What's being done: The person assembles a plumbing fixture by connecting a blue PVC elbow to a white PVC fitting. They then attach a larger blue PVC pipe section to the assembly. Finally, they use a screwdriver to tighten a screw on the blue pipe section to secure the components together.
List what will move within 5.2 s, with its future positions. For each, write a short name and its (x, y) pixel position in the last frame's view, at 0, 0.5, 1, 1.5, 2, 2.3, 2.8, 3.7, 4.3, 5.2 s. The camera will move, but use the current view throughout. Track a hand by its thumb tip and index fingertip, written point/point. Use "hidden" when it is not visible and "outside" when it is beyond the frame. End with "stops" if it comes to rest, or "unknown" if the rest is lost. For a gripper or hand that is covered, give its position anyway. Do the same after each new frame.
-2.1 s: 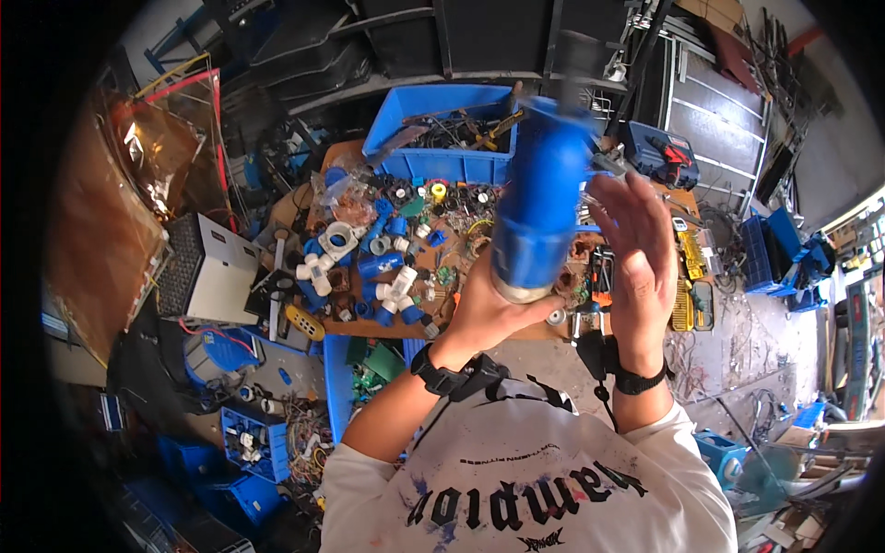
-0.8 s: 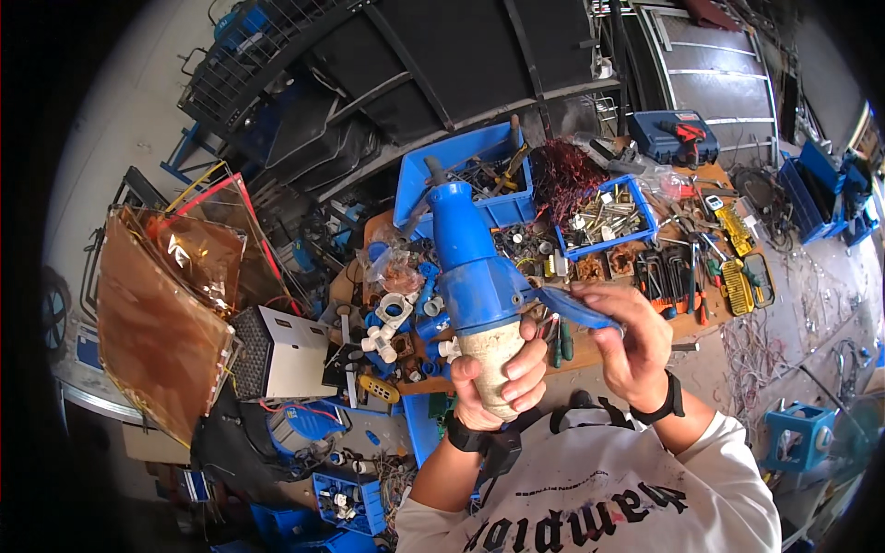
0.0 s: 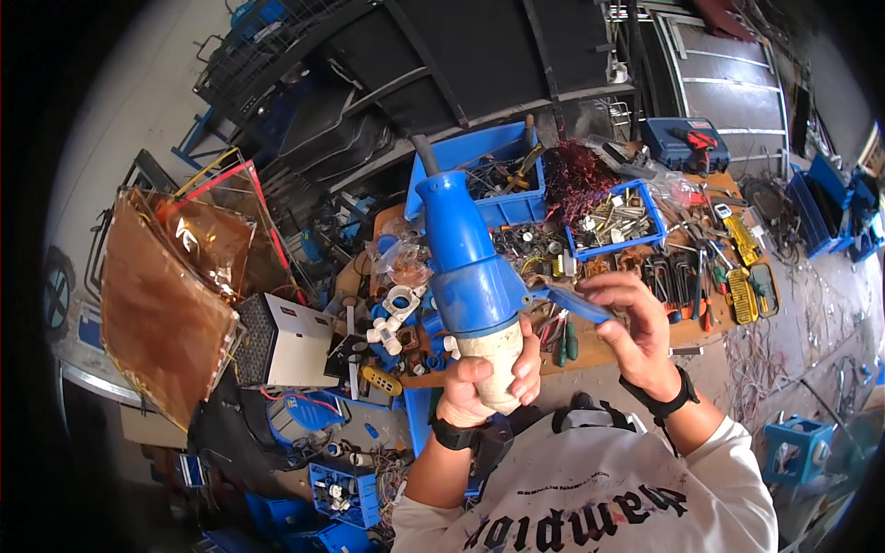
blue and white industrial plug connector: (473, 283) (527, 280) (524, 347) (530, 384) (543, 420) (533, 401) (526, 410) (507, 371) (584, 376) (588, 357)
left hand: (481, 370)/(527, 326) (525, 359)/(504, 318) (475, 360)/(482, 326) (474, 401)/(485, 360) (480, 442)/(498, 389) (467, 412)/(482, 371) (457, 409)/(463, 383) (479, 417)/(461, 362) (555, 431)/(537, 368) (572, 401)/(550, 351)
right hand: (592, 327)/(593, 304) (595, 320)/(611, 269) (594, 355)/(575, 305) (597, 401)/(571, 349) (616, 431)/(588, 381) (604, 413)/(580, 362) (587, 438)/(557, 383) (634, 381)/(593, 293) (677, 324)/(655, 297) (657, 283)/(639, 272)

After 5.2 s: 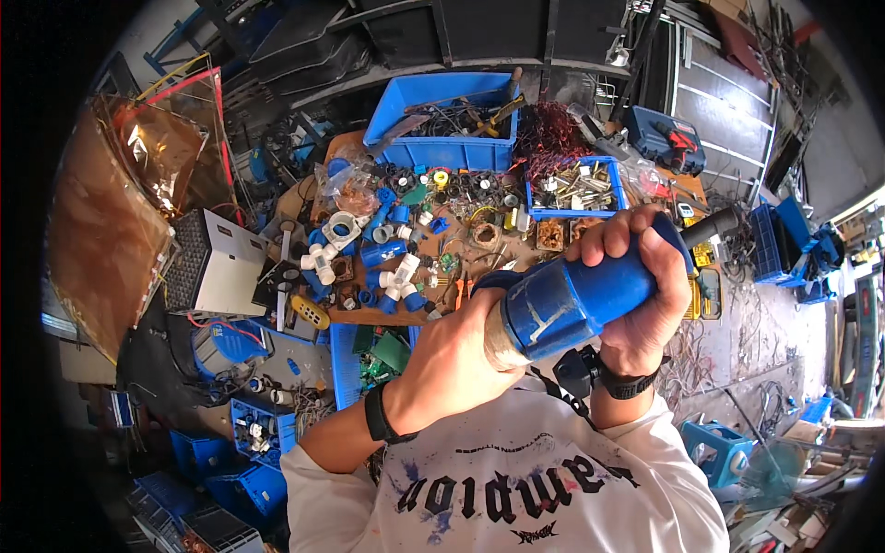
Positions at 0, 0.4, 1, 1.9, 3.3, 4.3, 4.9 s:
blue and white industrial plug connector: (560, 304) (560, 319) (554, 335) (543, 296) (422, 232) (370, 213) (389, 229)
left hand: (527, 352)/(513, 293) (515, 340)/(499, 288) (503, 326)/(487, 284) (486, 307)/(478, 257) (376, 209)/(425, 193) (333, 200)/(378, 189) (367, 220)/(393, 197)
right hand: (656, 236)/(634, 224) (686, 334)/(666, 286) (680, 412)/(669, 348) (655, 328)/(641, 266) (532, 304)/(557, 233) (393, 270)/(431, 210) (423, 298)/(445, 240)

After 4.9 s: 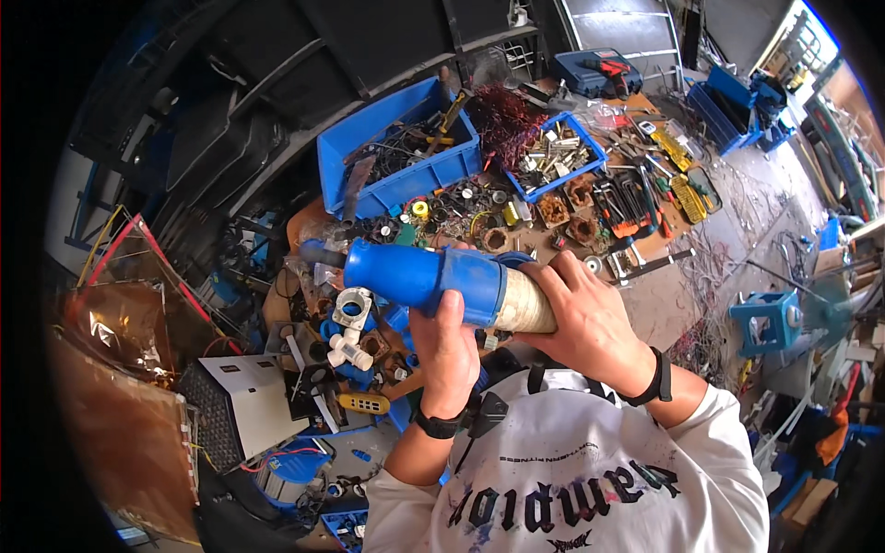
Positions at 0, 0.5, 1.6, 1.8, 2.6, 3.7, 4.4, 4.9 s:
blue and white industrial plug connector: (463, 286) (493, 273) (510, 323) (513, 327) (512, 329) (486, 323) (483, 329) (475, 325)
left hand: (449, 290)/(442, 250) (432, 289)/(338, 257) (485, 330)/(489, 293) (486, 332)/(492, 297) (488, 334)/(490, 297) (471, 338)/(455, 304) (464, 342)/(451, 306) (476, 342)/(452, 308)
right hand: (529, 335)/(530, 269) (559, 322)/(567, 273) (575, 344)/(571, 307) (575, 348)/(569, 303) (576, 352)/(572, 309) (562, 318)/(577, 278) (553, 328)/(563, 286) (564, 329)/(570, 266)

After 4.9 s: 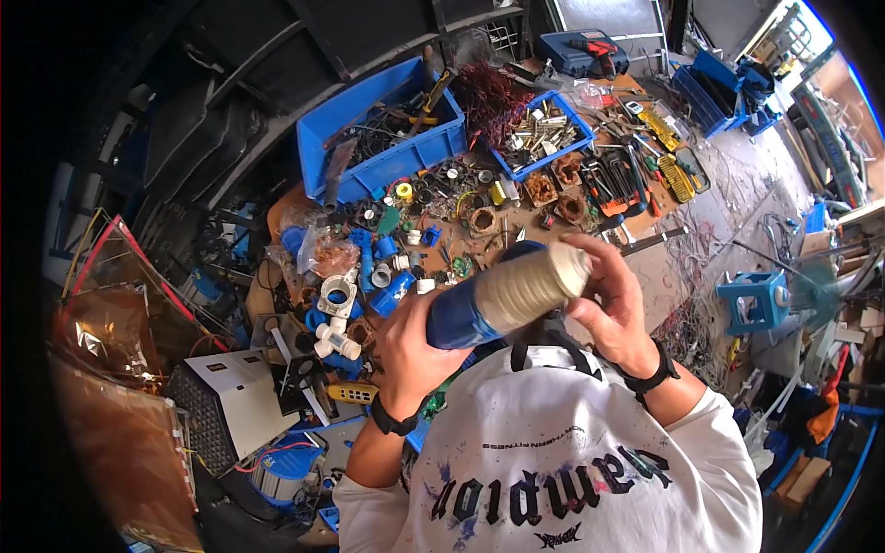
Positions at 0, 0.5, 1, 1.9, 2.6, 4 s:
blue and white industrial plug connector: (470, 307) (427, 283) (414, 281) (396, 356) (391, 364) (435, 285)
green-handled screwdriver: (536, 257) (536, 257) (536, 257) (536, 257) (536, 258) (551, 246)
left hand: (472, 325)/(446, 290) (452, 329)/(444, 309) (442, 318)/(439, 307) (418, 372)/(417, 373) (414, 378)/(411, 379) (475, 317)/(469, 311)
right hand: (569, 307)/(570, 241) (573, 288)/(577, 277) (558, 309)/(563, 304) (538, 285)/(550, 274) (541, 300)/(547, 280) (572, 287)/(560, 263)

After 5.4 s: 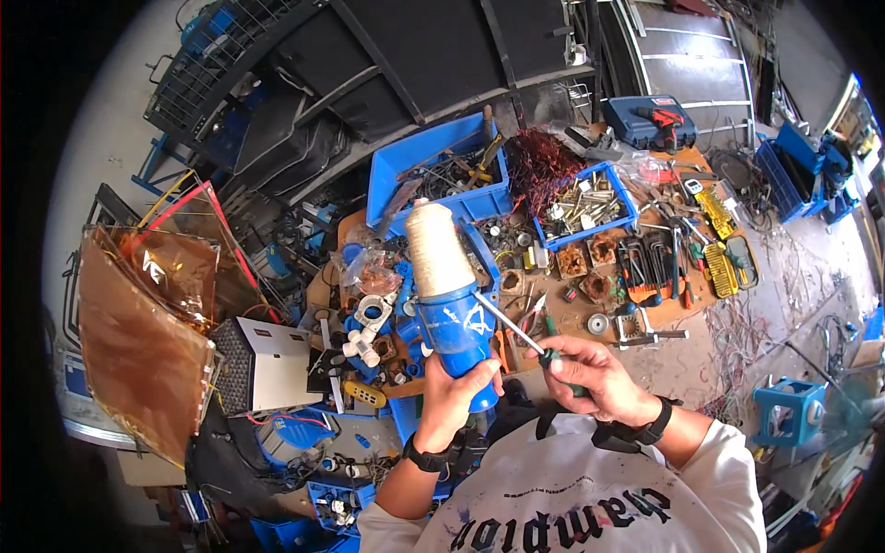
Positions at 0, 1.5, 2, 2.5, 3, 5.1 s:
blue and white industrial plug connector: (451, 311) (467, 315) (455, 311) (445, 302) (441, 289) (465, 306)
green-handled screwdriver: (542, 354) (590, 366) (561, 366) (541, 364) (528, 355) (589, 351)
left hand: (496, 362)/(490, 348) (496, 355)/(439, 327) (476, 352)/(421, 324) (467, 340)/(414, 321) (465, 325)/(418, 314) (494, 344)/(451, 318)
right hand: (556, 358)/(531, 350) (602, 392)/(589, 362) (571, 390)/(556, 363) (557, 371)/(528, 370) (549, 355)/(515, 361) (598, 378)/(594, 359)

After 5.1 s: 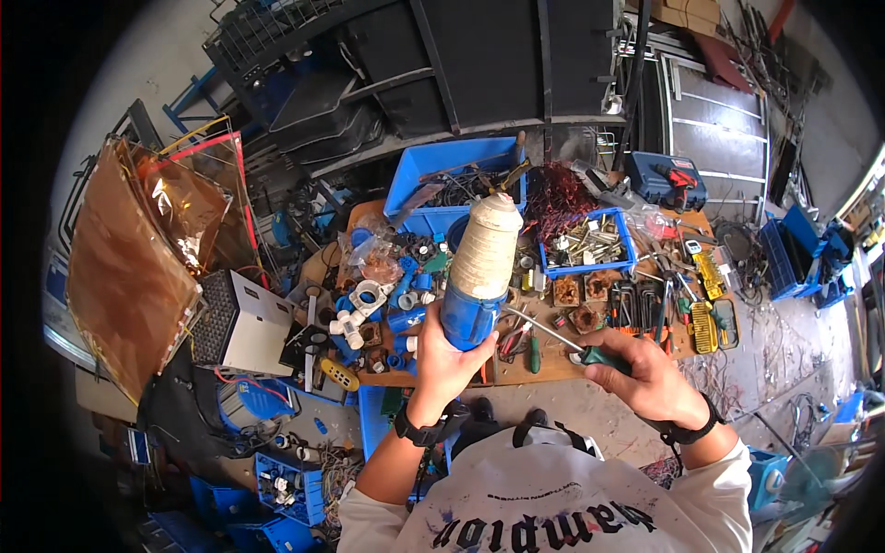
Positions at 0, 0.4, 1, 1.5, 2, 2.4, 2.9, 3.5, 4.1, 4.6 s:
blue and white industrial plug connector: (476, 294) (482, 295) (487, 290) (457, 303) (446, 306) (448, 322) (440, 342) (429, 355) (437, 370) (433, 367)
green-handled screwdriver: (581, 351) (585, 350) (591, 339) (580, 332) (583, 335) (568, 335) (562, 350) (587, 388) (592, 405) (576, 399)
left hand: (494, 335)/(460, 304) (500, 336)/(470, 308) (503, 339)/(474, 303) (472, 360)/(494, 331) (453, 370)/(488, 333) (468, 388)/(493, 340) (473, 403)/(487, 350) (476, 416)/(486, 369) (478, 427)/(482, 376) (470, 420)/(472, 388)
right hand: (587, 373)/(584, 358) (593, 371)/(589, 349) (603, 360)/(589, 330) (588, 355)/(579, 329) (589, 359)/(579, 330) (577, 358)/(565, 335) (574, 368)/(556, 355) (598, 408)/(589, 382) (602, 430)/(599, 403) (584, 415)/(564, 410)

